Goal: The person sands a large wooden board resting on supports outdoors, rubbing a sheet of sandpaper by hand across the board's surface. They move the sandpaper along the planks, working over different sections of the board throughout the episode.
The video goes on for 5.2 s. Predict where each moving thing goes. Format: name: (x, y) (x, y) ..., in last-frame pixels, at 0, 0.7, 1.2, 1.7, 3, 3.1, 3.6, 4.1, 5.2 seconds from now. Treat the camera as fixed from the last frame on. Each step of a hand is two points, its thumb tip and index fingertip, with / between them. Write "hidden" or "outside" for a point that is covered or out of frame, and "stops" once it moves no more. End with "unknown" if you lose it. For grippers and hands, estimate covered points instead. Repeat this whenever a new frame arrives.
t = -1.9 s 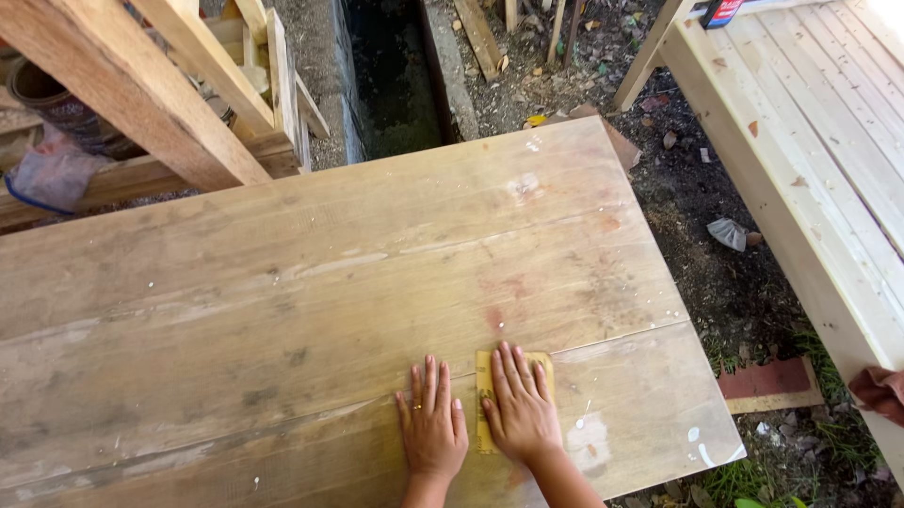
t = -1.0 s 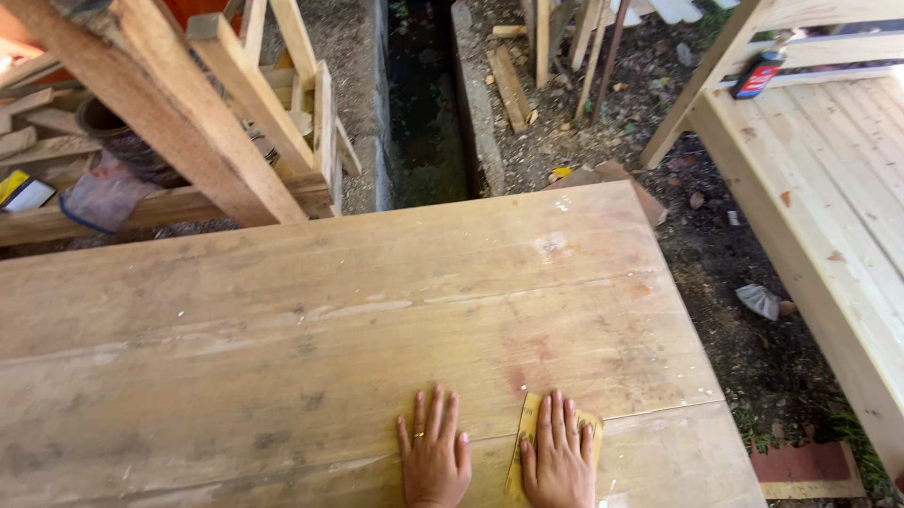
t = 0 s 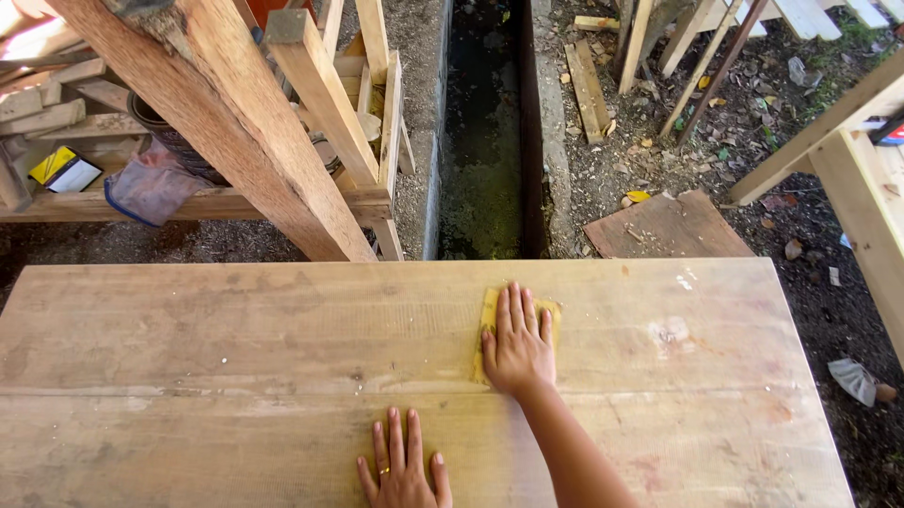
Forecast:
yellow sandpaper sheet: (517, 339) outside (491, 371) (494, 358) (542, 406) (559, 469) (582, 459) (557, 313) (630, 496)
left hand: (439, 450)/(409, 406) (434, 449)/(414, 403) (435, 455)/(416, 411) (435, 449)/(415, 405) (436, 435)/(415, 391) (435, 430)/(415, 386) (506, 415)/(492, 369) (503, 428)/(489, 380) (499, 429)/(485, 384)
right hand: (484, 326)/(506, 281) outside/(503, 462) (454, 366)/(465, 318) (456, 354)/(469, 309) (507, 396)/(521, 348) (522, 459)/(537, 407) (544, 447)/(562, 398) (524, 303)/(540, 265) (580, 476)/(602, 433)

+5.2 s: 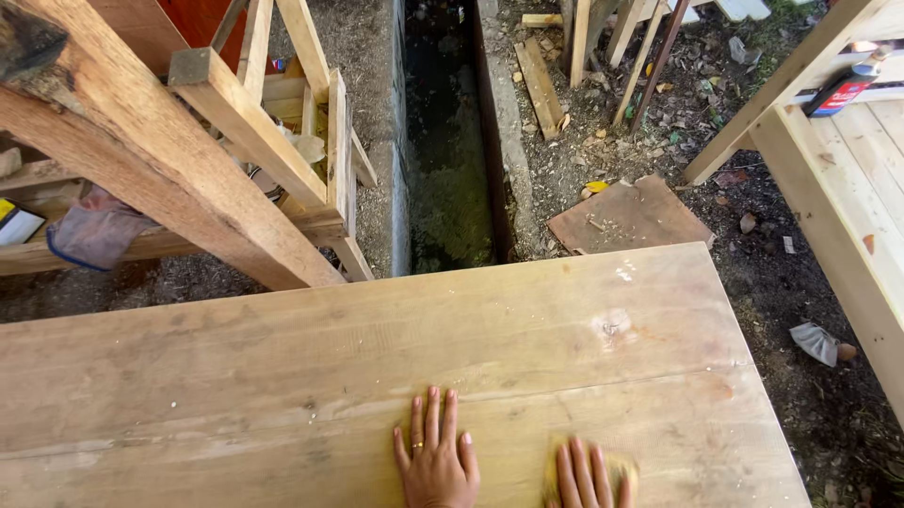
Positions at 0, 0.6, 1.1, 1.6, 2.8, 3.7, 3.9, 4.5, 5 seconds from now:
yellow sandpaper sheet: (590, 483) (560, 304) (588, 507) (555, 308) (505, 313) (581, 316) (500, 306) (616, 349) (594, 461)
left hand: (464, 432)/(446, 389) (461, 443)/(443, 398) (461, 438)/(446, 396) (461, 445)/(444, 400) (464, 405)/(449, 370) (456, 441)/(426, 393) (458, 438)/(428, 392) (452, 438)/(424, 394) (456, 419)/(431, 377)
right hand: (544, 469)/(560, 425) (530, 296)/(542, 259) (539, 502)/(556, 457) (523, 302)/(537, 263) (491, 338)/(490, 293) (550, 330)/(556, 292) (476, 325)/(478, 287) (590, 368)/(599, 326) (566, 486)/(578, 434)

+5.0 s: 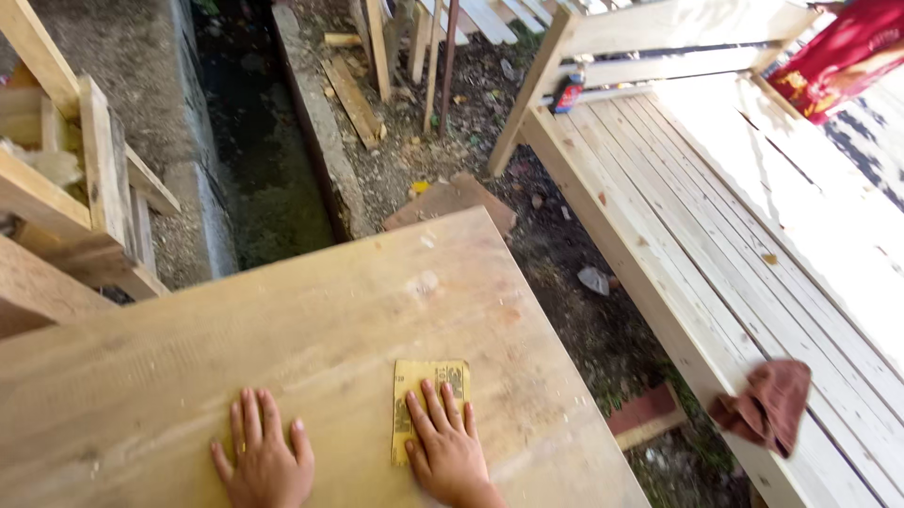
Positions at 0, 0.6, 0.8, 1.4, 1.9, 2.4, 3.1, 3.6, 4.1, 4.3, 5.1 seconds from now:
yellow sandpaper sheet: (431, 411) (321, 500) outside outside outside (108, 495) (152, 394) (158, 465) (202, 329) (174, 402) (211, 351)
left hand: (296, 420)/(259, 386) (319, 507)/(291, 467) (336, 493)/(291, 463) outside outside (193, 468)/(150, 423) (197, 372)/(187, 331) (204, 440)/(194, 394) (233, 310)/(225, 277) (215, 383)/(187, 346) (247, 340)/(229, 303)
right hand: (410, 442)/(414, 394) outside/(303, 497) (374, 490)/(363, 445) (265, 507)/(255, 456) (262, 441)/(263, 389) (273, 436)/(303, 386) (277, 446)/(306, 395) (272, 440)/(301, 390) stops

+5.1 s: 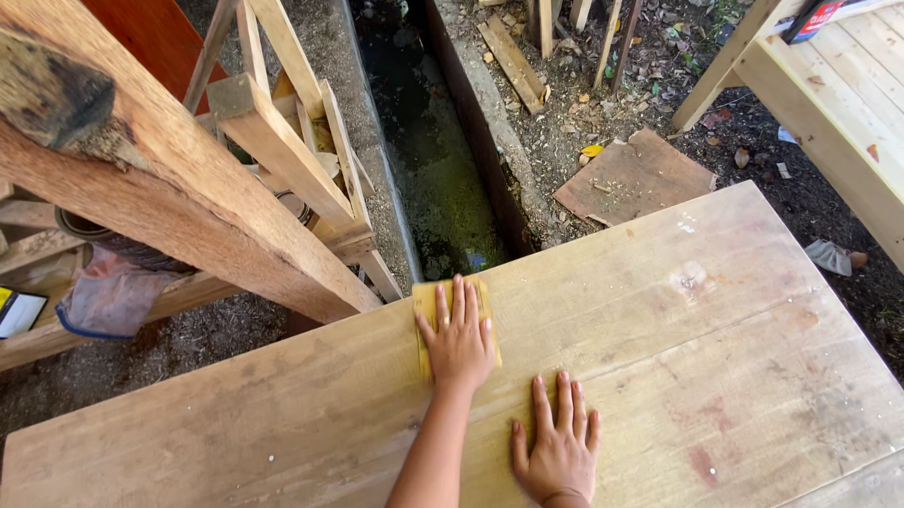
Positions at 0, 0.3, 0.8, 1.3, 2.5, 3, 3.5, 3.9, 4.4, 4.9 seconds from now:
yellow sandpaper sheet: (456, 329) (453, 468) (478, 296) (449, 422) (468, 329) (401, 412) outside (451, 501) (692, 403) (749, 366)
left hand: (486, 320)/(466, 283) (491, 457)/(463, 415) (508, 283)/(489, 249) (486, 412)/(462, 366) (497, 321)/(488, 286) (432, 395)/(414, 359) (425, 492)/(392, 458) (483, 483)/(453, 447) (736, 398)/(708, 353) (795, 372)/(777, 325)
right hand: (518, 423)/(542, 378) (517, 421)/(540, 376) (520, 423)/(544, 378) (520, 422)/(541, 377) (521, 425)/(543, 381) (521, 422)/(542, 377) (514, 413)/(536, 368) (524, 429)/(530, 385) (843, 449)/(866, 417) (847, 461)/(874, 430)

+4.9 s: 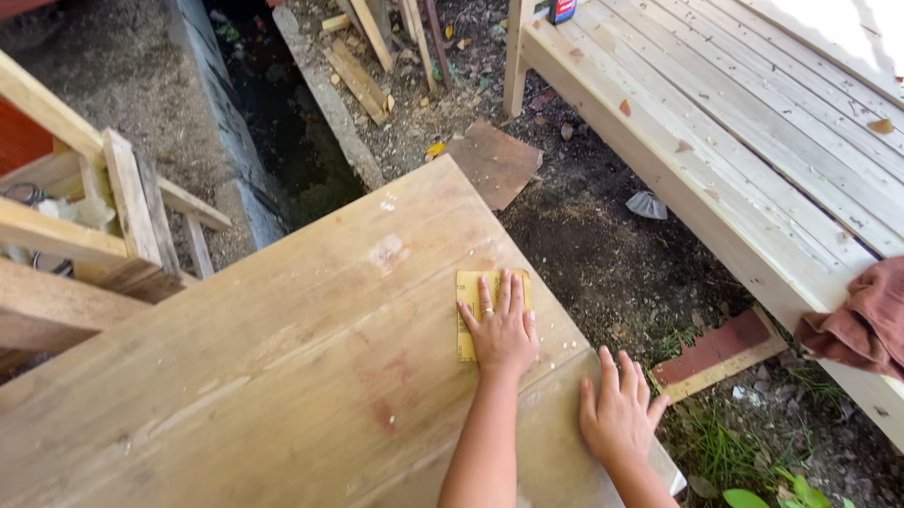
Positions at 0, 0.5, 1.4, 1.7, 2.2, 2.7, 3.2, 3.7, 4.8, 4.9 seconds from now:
yellow sandpaper sheet: (496, 315) outside outside outside (571, 442) (587, 463) outside outside outside outside
left hand: (530, 311)/(514, 273) (458, 499)/(431, 452) unknown
right hand: (586, 380)/(608, 348) outside/(358, 463) outside outside/(362, 470) (532, 422)/(535, 368) (545, 429)/(562, 376) outside/(316, 478) outside outside outside

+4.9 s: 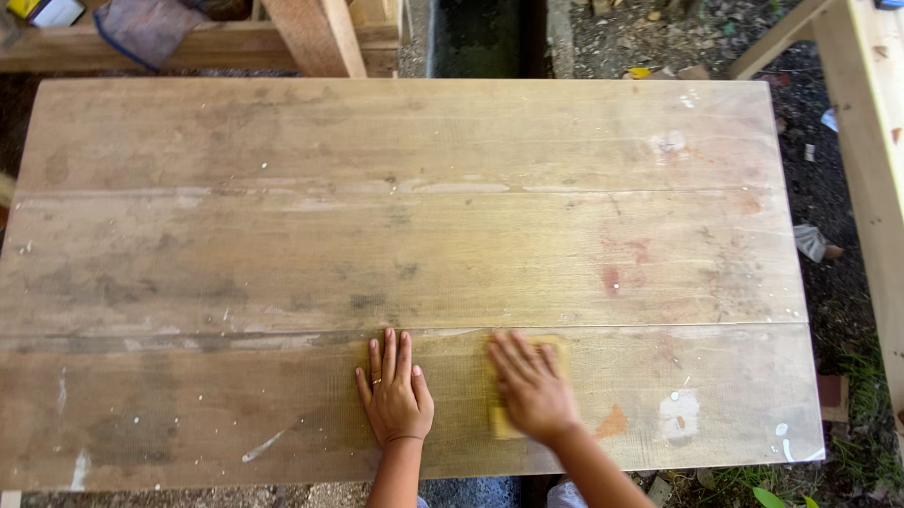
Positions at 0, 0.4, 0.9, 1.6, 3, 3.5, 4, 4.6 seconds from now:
yellow sandpaper sheet: (528, 387) (527, 375) (683, 416) (609, 419) (749, 378) (707, 441) (700, 470) (734, 488)
left hand: (415, 366)/(404, 332) (414, 367)/(402, 333) (410, 366)/(398, 332) (408, 366)/(391, 331) (627, 390)/(642, 347) (619, 390)/(635, 348) stops
right hand: (497, 382)/(492, 342) (489, 370)/(487, 324) (646, 379)/(667, 341) (569, 406)/(578, 361) (729, 337)/(767, 327) (677, 402)/(724, 388) (671, 429)/(722, 419) (714, 440)/(765, 448)

